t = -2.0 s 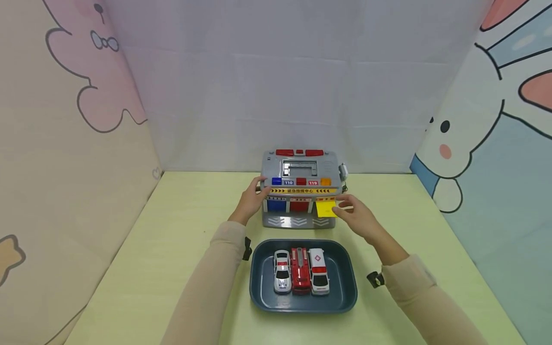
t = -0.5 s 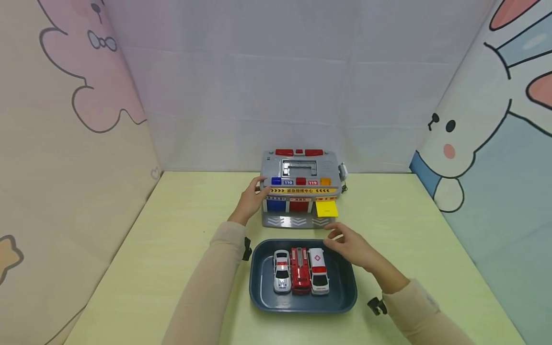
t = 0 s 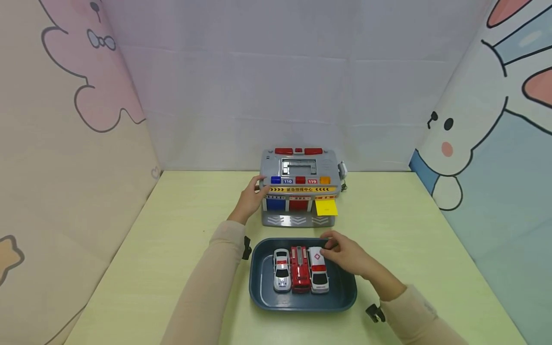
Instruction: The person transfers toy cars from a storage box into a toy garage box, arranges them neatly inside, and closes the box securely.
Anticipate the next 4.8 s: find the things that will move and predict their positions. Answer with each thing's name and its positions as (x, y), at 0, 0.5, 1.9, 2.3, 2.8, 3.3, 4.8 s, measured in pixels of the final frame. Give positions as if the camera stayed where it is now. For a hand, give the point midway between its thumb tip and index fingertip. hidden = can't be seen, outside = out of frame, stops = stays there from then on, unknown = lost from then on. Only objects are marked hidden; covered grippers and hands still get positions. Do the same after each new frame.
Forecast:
right hand: (319, 246) (316, 254) (316, 260) stops

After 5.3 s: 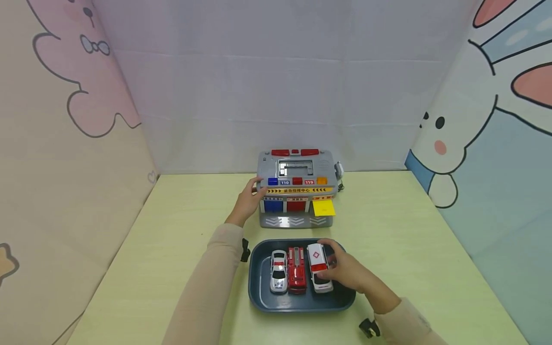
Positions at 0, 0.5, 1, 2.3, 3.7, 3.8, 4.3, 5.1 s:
white toy ambulance: (319, 267) (321, 265) (326, 258) (344, 239) (347, 225) (346, 224) (341, 223) (331, 225)
right hand: (317, 258) (318, 255) (324, 248) (344, 228) (349, 216) (348, 215) (342, 215) (332, 216)

